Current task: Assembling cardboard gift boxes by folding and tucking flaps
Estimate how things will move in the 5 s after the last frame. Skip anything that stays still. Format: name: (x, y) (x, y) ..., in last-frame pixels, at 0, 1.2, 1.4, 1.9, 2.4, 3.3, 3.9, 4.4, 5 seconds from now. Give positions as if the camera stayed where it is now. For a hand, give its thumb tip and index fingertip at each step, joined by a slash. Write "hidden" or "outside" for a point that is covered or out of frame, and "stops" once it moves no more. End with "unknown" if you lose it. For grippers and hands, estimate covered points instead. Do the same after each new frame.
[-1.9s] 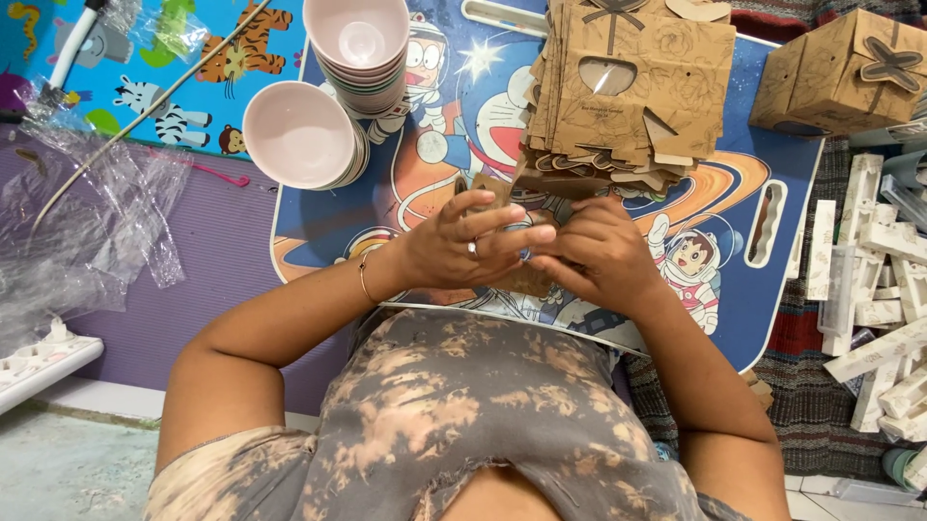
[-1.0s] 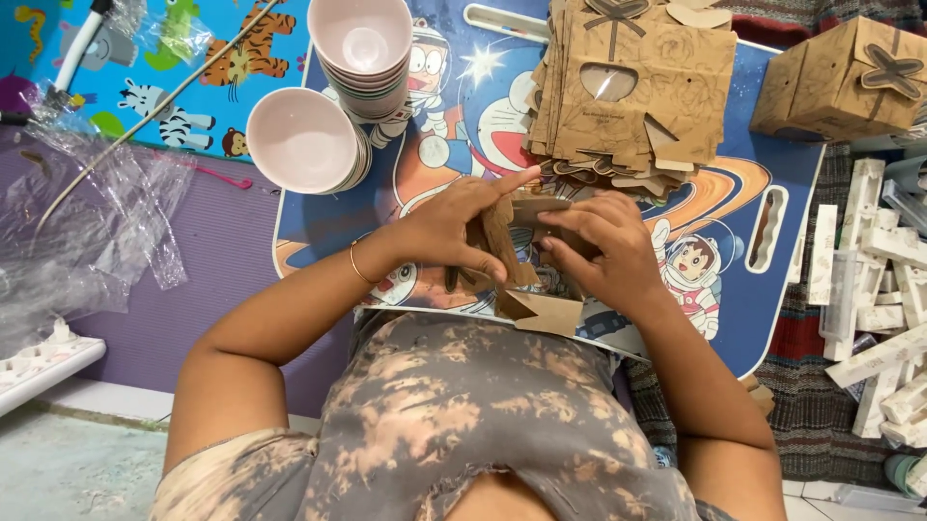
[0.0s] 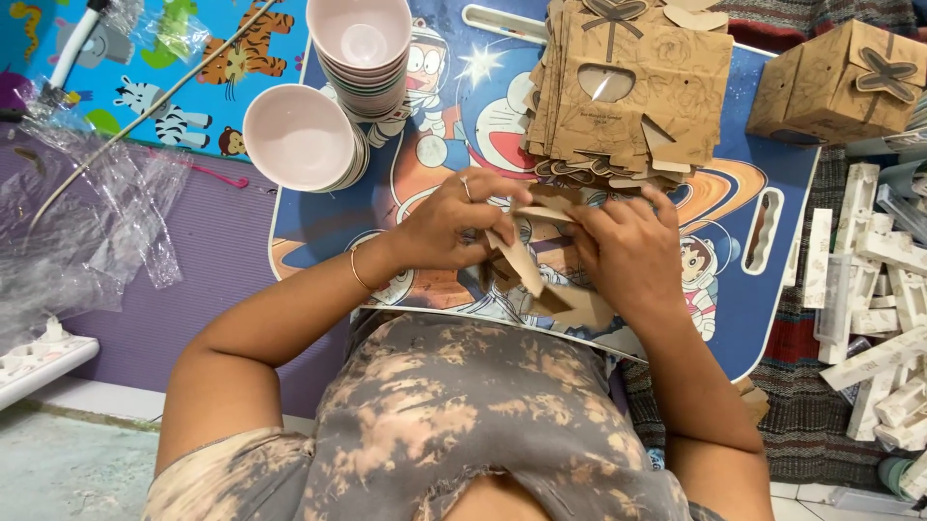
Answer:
partly folded brown cardboard gift box: (539, 260) (562, 255) (567, 257) (550, 268) (549, 261) (551, 252) (546, 262) stops
left hand: (507, 243)/(510, 245) (513, 303)/(545, 189) (520, 328)/(551, 199) (533, 314)/(548, 196) (538, 281)/(537, 179) (493, 234)/(535, 178) (516, 251)/(537, 196) (517, 314)/(553, 210) (516, 311)/(551, 212)
right hand: (566, 226)/(575, 217) (587, 217)/(596, 225) (577, 218)/(582, 217) (548, 225)/(556, 209) (553, 235)/(553, 201) (590, 209)/(584, 198) (569, 219)/(558, 211) (572, 218)/(562, 212) (572, 215)/(564, 205)

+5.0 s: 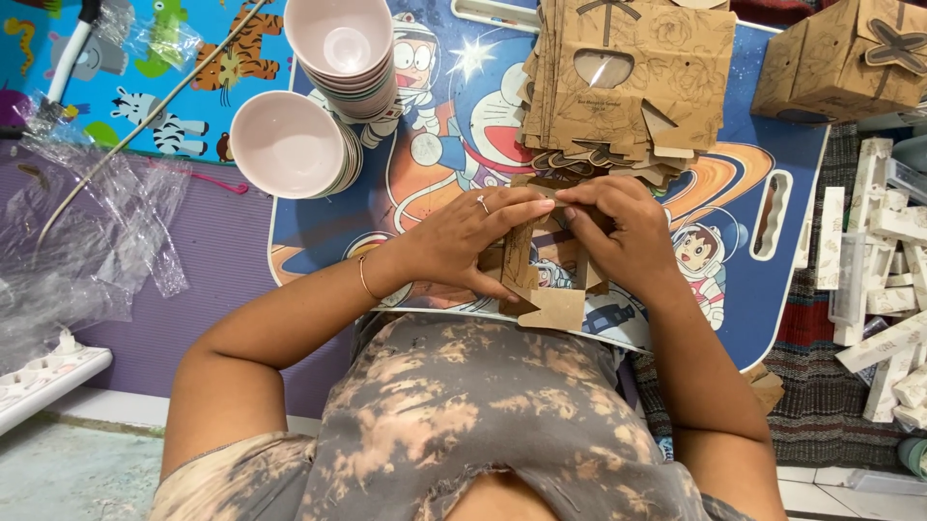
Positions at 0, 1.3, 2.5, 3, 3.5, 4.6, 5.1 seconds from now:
partly folded brown cardboard gift box: (545, 258) (564, 256) (555, 254) (552, 247) (546, 239) (543, 235) (534, 240)
left hand: (517, 308)/(548, 206) (517, 304)/(556, 236) (524, 287)/(548, 201) (521, 289)/(551, 212) (514, 263)/(517, 192) (486, 204)/(509, 154) (482, 220)/(507, 154)
right hand: (570, 208)/(562, 198) (611, 202)/(606, 184) (604, 239)/(595, 201) (598, 240)/(578, 222) (601, 232)/(592, 221) (607, 223)/(596, 215) (597, 229)/(588, 221)

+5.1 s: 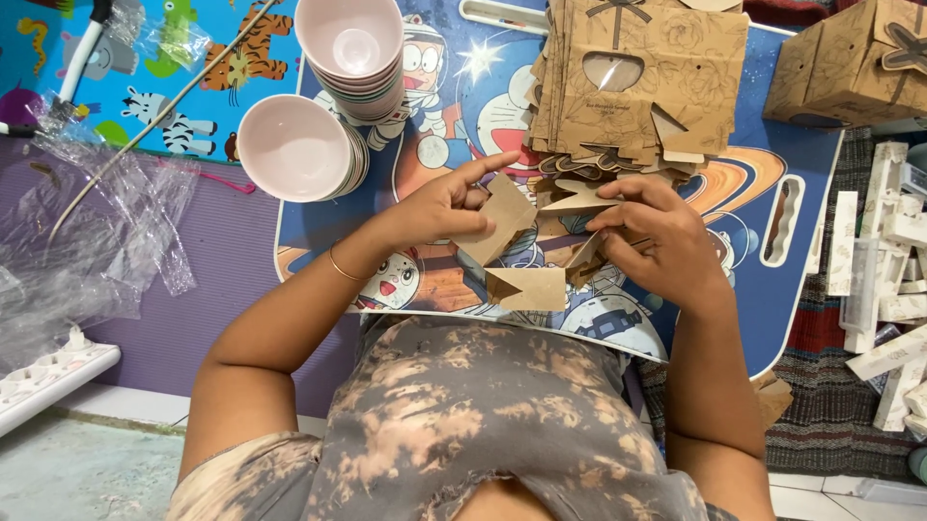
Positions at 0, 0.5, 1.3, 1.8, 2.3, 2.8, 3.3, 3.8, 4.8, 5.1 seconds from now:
partly folded brown cardboard gift box: (539, 243) (535, 240) (529, 259) (529, 259) (534, 264) (544, 269) (546, 271) (559, 254) (550, 251) (544, 253)
left hand: (487, 222)/(513, 156) (492, 207)/(506, 145) (498, 221)/(510, 155) (497, 212)/(501, 152) (512, 241)/(527, 161) (524, 247)/(542, 228) (527, 254)/(531, 237) (518, 255)/(531, 253) (517, 270)/(512, 257) (515, 268)/(505, 251)
right hand: (602, 232)/(593, 224) (607, 229)/(595, 222) (561, 226)/(560, 209) (565, 222)/(547, 216) (553, 227)/(537, 226) (557, 216)/(563, 221) (546, 225)/(554, 228) (585, 210)/(597, 214) (591, 227)/(575, 207) (583, 221)/(577, 211)

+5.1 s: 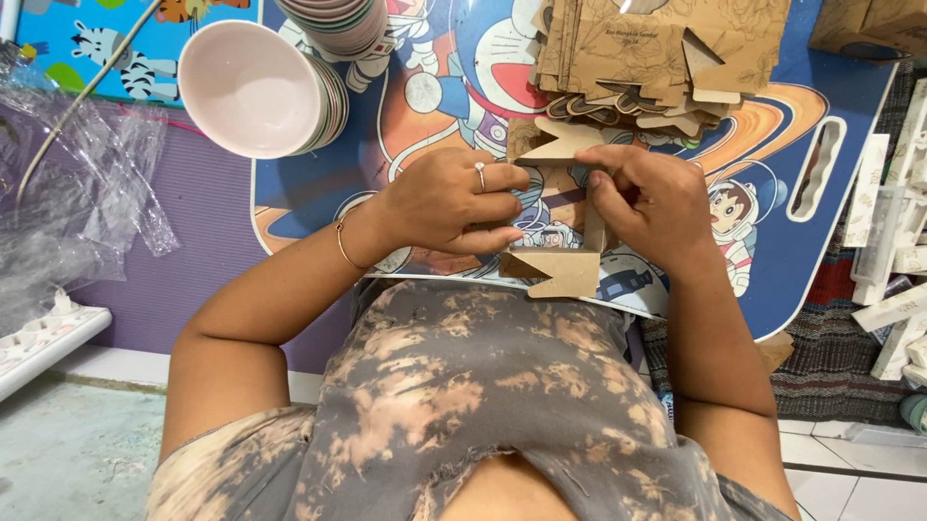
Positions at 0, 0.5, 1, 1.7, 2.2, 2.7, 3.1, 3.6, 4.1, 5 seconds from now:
partly folded brown cardboard gift box: (553, 214) (553, 212) (538, 222) (535, 222) (538, 220) stops
left hand: (521, 234)/(509, 214) (508, 178)/(515, 161) (495, 146)/(507, 141) (492, 147)/(504, 145) (497, 151)/(508, 145) (501, 148)/(509, 146) (503, 170)/(500, 168) (506, 193)/(508, 156) stops
right hand: (598, 177)/(591, 165) (610, 159)/(609, 139) (595, 171)/(597, 143) (595, 169)/(595, 144) (592, 169)/(596, 141) (592, 173)/(591, 143) stops

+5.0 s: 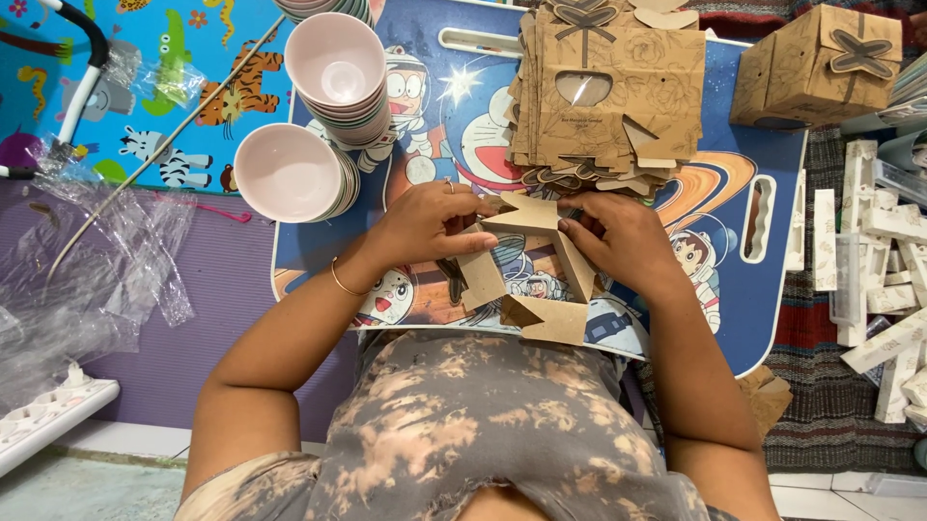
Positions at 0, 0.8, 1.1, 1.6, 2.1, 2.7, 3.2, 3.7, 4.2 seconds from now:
partly folded brown cardboard gift box: (527, 268) (527, 269) (528, 264) (534, 261) (537, 256) (533, 259) (533, 259) (533, 253) (534, 249)
left hand: (493, 242)/(492, 217) (493, 242)/(491, 217) (496, 243)/(493, 217) (499, 237)/(502, 210) (484, 236)/(490, 206) (490, 235)/(495, 206) (494, 234)/(495, 207) (483, 226)/(493, 192) (476, 220)/(492, 189)
right hand: (562, 225)/(559, 203) (563, 223)/(559, 203) (565, 225)/(561, 203) (571, 220)/(570, 202) (581, 215)/(573, 199) (569, 221)/(566, 202) (559, 234)/(561, 218) (580, 206)/(586, 204) (606, 191)/(601, 174)

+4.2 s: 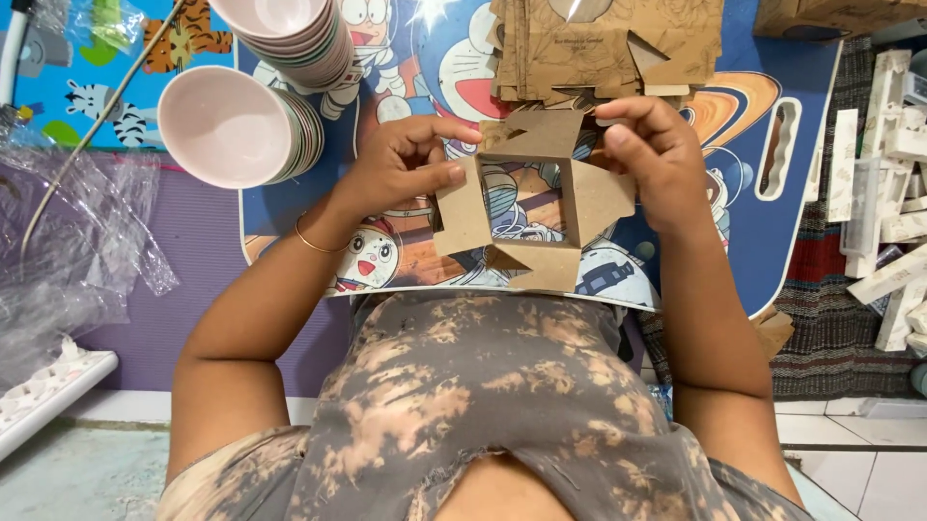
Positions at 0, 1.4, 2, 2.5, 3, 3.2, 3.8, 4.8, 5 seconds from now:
partly folded brown cardboard gift box: (527, 200) (517, 212) (523, 214) (530, 212) (525, 207) (525, 210) (534, 212) (523, 181) (522, 214)
left hand: (460, 170)/(476, 132) (442, 176)/(488, 154) (480, 212)/(499, 185) (498, 222)/(509, 157) (499, 193)/(493, 193) (507, 202)/(491, 200) (514, 223)/(510, 190) (512, 337)/(523, 312) (481, 446)/(491, 420)
right hand: (609, 128)/(603, 107) (563, 170)/(557, 158) (567, 150)/(570, 148) (568, 144)/(572, 142) (565, 142)/(564, 136) (564, 143)/(560, 135) (565, 144)/(563, 133) (567, 152)/(565, 148) (568, 151)/(565, 149)

